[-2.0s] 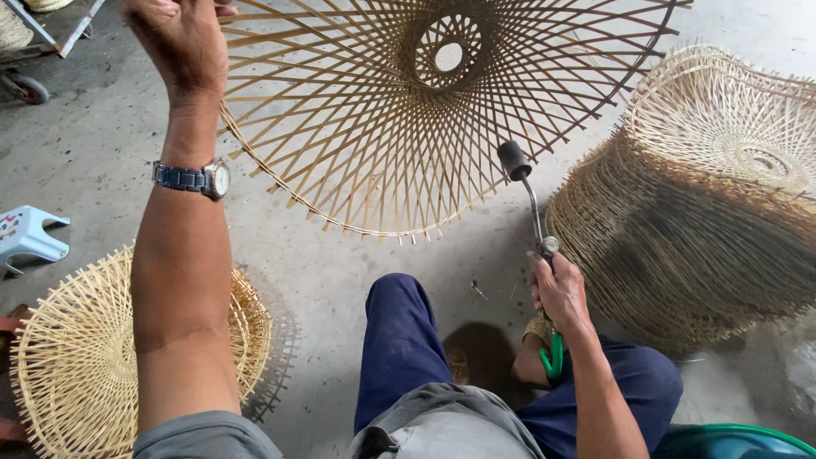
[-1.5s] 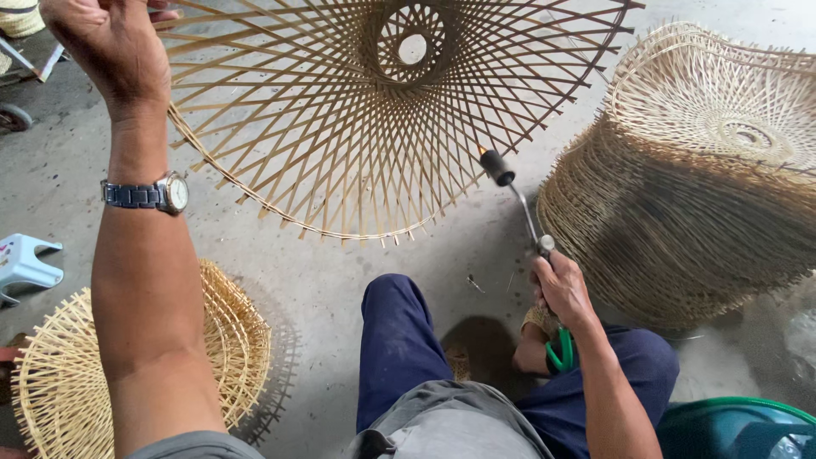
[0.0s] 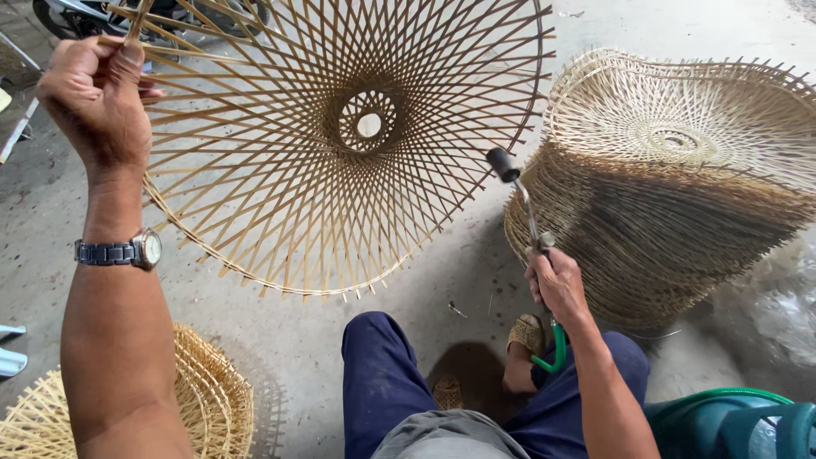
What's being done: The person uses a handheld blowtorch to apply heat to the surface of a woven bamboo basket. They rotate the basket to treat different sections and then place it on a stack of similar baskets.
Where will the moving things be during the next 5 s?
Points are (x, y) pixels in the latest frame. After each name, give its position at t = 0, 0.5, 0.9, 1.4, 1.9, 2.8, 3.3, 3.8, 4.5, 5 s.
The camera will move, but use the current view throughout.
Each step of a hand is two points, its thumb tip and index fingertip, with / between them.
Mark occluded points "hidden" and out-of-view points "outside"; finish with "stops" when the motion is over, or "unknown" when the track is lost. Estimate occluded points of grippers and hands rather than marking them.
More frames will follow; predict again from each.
handheld gas blowtorch: (533, 223) (554, 214) (563, 185) (549, 158) (537, 173) (493, 170) (479, 183) (472, 209) (468, 238) (509, 216)
round woven bamboo basket: (361, 125) (363, 132) (362, 132) (366, 137) (374, 131) (394, 137) (403, 135) (412, 120) (404, 114) (404, 118)
left hand: (131, 51)/(135, 54) (150, 55)/(152, 62) (155, 58)/(156, 58) (167, 50)/(167, 60) (178, 52)/(181, 57) (204, 56)/(206, 57) (216, 58)/(217, 64) (217, 53)/(221, 57) (199, 54)/(202, 53) (198, 56)/(201, 59)
right hand: (535, 248)/(533, 268) (551, 246)/(546, 260) (558, 217)/(558, 237) (554, 195)/(553, 219) (535, 216)/(533, 237) (491, 215)/(492, 236) (490, 232)/(481, 241) (478, 246)/(480, 268) (487, 276)/(483, 287) (517, 254)/(519, 276)

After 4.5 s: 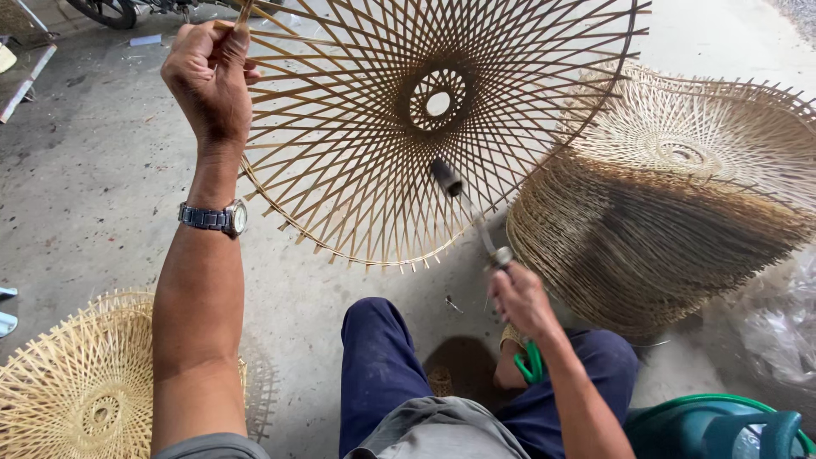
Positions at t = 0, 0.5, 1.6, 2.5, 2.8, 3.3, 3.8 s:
handheld gas blowtorch: (483, 233) (526, 214) (455, 281) (500, 169) (529, 215) (516, 229) (490, 224)
round woven bamboo basket: (436, 105) (436, 107) (455, 80) (410, 94) (365, 112) (310, 193) (291, 285)
left hand: (243, 27)/(244, 27) (242, 30)/(243, 33) (247, 41)/(253, 62) (190, 54)/(194, 63) (145, 96)/(157, 112) (196, 191)/(195, 203) (234, 315)/(241, 318)
right hand: (499, 272)/(493, 283) (531, 252)/(530, 274) (474, 315)/(478, 335) (516, 207)/(514, 223) (534, 252)/(533, 270) (518, 260)/(519, 277) (495, 257)/(498, 270)

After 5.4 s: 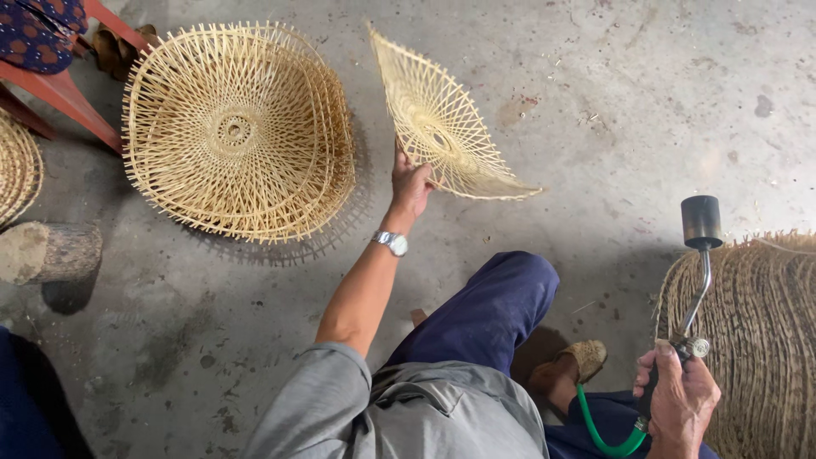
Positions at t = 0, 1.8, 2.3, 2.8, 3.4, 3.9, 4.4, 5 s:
handheld gas blowtorch: (696, 306) hidden hidden (679, 348) outside outside outside outside
round woven bamboo basket: (440, 138) (191, 136) (196, 131) stops
round woven bamboo basket: (791, 242) (791, 242) (791, 242) (791, 242) (791, 242) (791, 242) outside outside
left hand: (431, 167)/(410, 132) (251, 239)/(236, 244) (351, 352)/(346, 356) (325, 311)/(319, 303) (364, 251)/(364, 242) (724, 333)/(717, 330) outside outside

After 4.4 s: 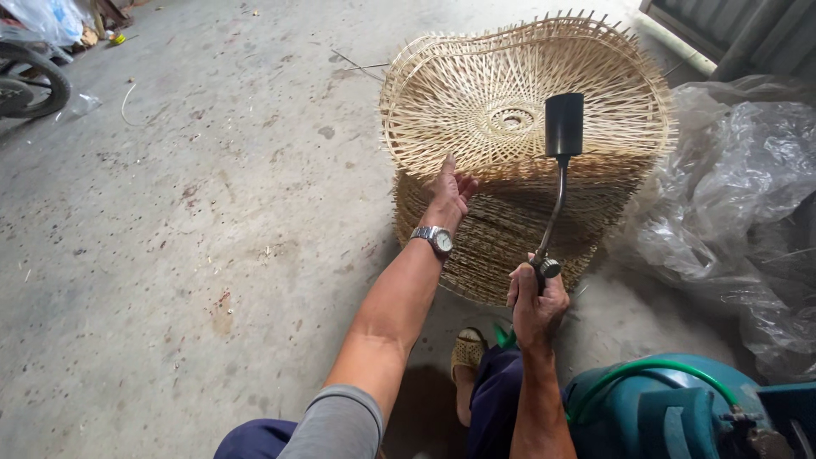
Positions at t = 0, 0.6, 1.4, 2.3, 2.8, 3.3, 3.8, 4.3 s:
handheld gas blowtorch: (552, 227) (629, 240) (632, 239) (464, 252) (363, 258) (375, 190) (335, 173) (310, 208)
round woven bamboo basket: (516, 112) (511, 99) (320, 57) (246, 226) (199, 332) (303, 307) (345, 340) (313, 357)
left hand: (450, 154)/(456, 170) (452, 82)/(455, 98) outside unknown
right hand: (528, 267)/(528, 256) (584, 276)/(585, 267) (590, 277)/(588, 273) (466, 306)/(466, 307) (363, 323)/(367, 320) (341, 254)/(354, 253) (318, 233)/(329, 232) (299, 254)/(314, 247)

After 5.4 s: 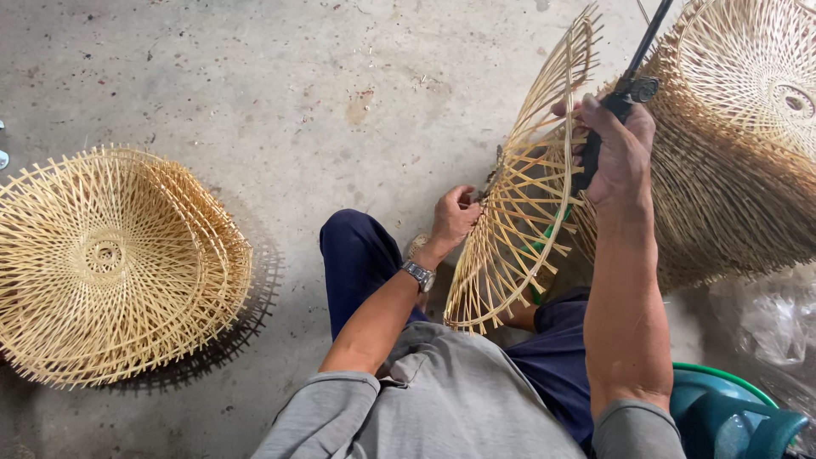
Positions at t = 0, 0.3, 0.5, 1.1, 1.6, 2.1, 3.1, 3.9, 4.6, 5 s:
handheld gas blowtorch: (635, 64) (640, 60) (647, 57) (648, 51) (651, 49) (638, 46) (642, 47) (634, 47) (666, 37) (681, 43)
round woven bamboo basket: (520, 194) (509, 188) (513, 184) (517, 177) (513, 173) (512, 176) (517, 177) (514, 172) (512, 162) (529, 169)
left hand: (478, 202)/(473, 185) (420, 178)/(422, 170) (359, 167)/(340, 152) (489, 188)/(491, 176) (445, 189)/(443, 179) (488, 201)/(488, 185) (484, 200)/(484, 188) (495, 197)/(493, 183) (471, 171)/(476, 171) (481, 160)/(489, 161)
right hand: (587, 102)/(591, 102) (595, 107)/(591, 104) (602, 107)/(600, 105) (607, 100)/(601, 97) (611, 101)/(602, 94) (603, 97)/(591, 92) (608, 102)/(595, 93) (604, 102)/(593, 97) (629, 105)/(613, 91) (638, 123)/(624, 107)

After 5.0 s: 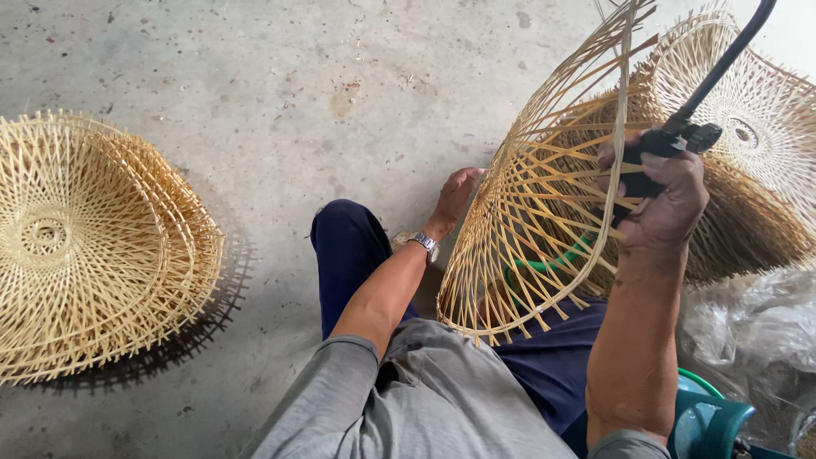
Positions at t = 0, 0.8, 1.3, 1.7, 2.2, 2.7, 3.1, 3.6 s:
handheld gas blowtorch: (702, 92) (794, 111) (810, 176) (652, 104) (662, 115) (639, 104) (638, 108) (611, 103)
round woven bamboo basket: (529, 189) (526, 159) (466, 86) (499, 109) (497, 116) (488, 119) (480, 120) (480, 129)
left hand: (476, 173)/(482, 174) (483, 161)/(478, 167) (484, 114)/(456, 110) (518, 150)/(493, 137) (515, 155)/(489, 142) (508, 156)/(482, 145) (503, 155)/(476, 147) (503, 160)/(475, 155)
right hand: (653, 162)/(640, 144) (715, 164)/(703, 163) (684, 202)/(697, 209) (590, 158)/(613, 165) (615, 165)/(634, 167) (580, 155)/(596, 162) (583, 159)/(599, 164) (578, 156)/(598, 156)

